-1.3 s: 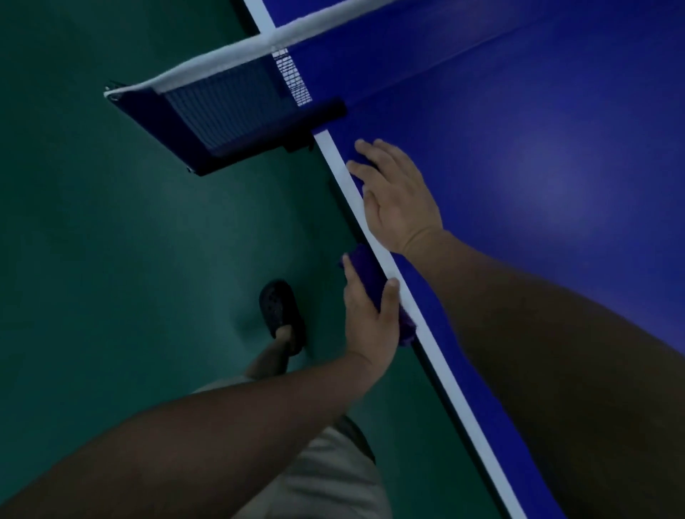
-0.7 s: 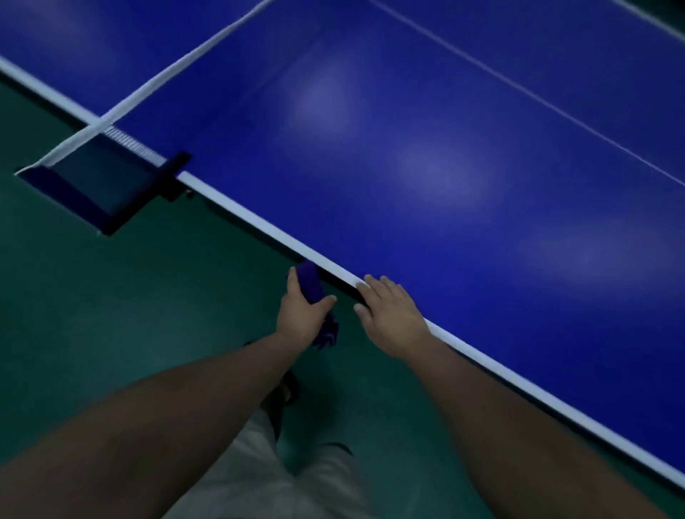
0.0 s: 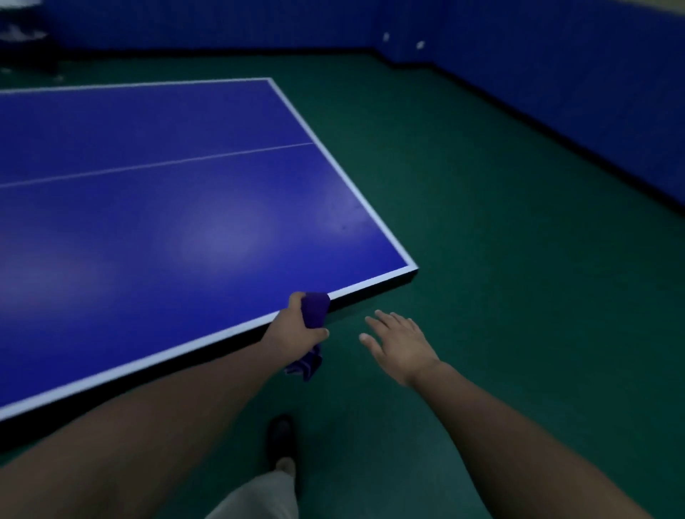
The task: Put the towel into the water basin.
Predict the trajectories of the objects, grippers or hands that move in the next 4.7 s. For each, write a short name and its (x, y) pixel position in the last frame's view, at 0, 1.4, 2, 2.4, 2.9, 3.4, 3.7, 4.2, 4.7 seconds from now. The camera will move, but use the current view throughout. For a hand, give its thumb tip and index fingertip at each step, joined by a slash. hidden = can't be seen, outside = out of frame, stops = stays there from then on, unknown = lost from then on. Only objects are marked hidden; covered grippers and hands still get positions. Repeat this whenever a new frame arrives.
purple towel: (311, 330) (393, 102) (353, 59) (308, 34) (245, 9) outside outside outside outside
left hand: (328, 329)/(304, 295) (394, 90)/(386, 86) (350, 50)/(348, 48) (304, 28)/(295, 30) (243, 2)/(236, 11) outside outside outside outside
right hand: (363, 332)/(368, 313) (412, 90)/(405, 85) (349, 53)/(346, 48) (305, 32)/(298, 25) (244, 7)/(242, 4) outside outside outside outside

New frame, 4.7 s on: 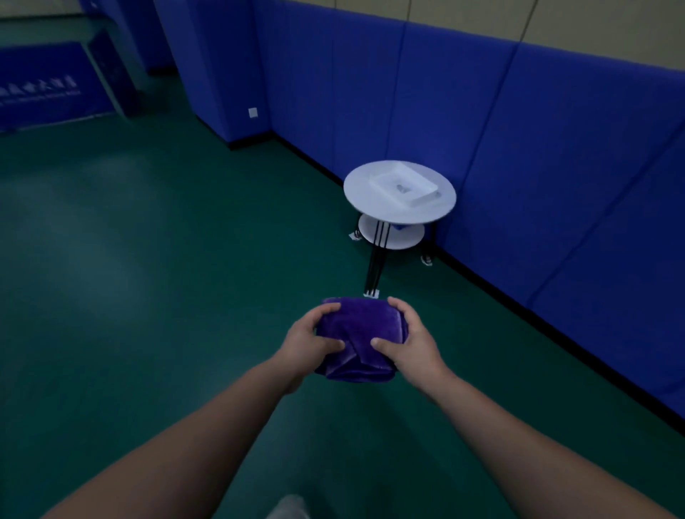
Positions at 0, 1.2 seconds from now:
purple towel: (361, 338) (399, 166)
left hand: (341, 348)/(341, 307) (386, 164)/(394, 158)
right hand: (372, 343)/(386, 299) (401, 170)/(411, 164)

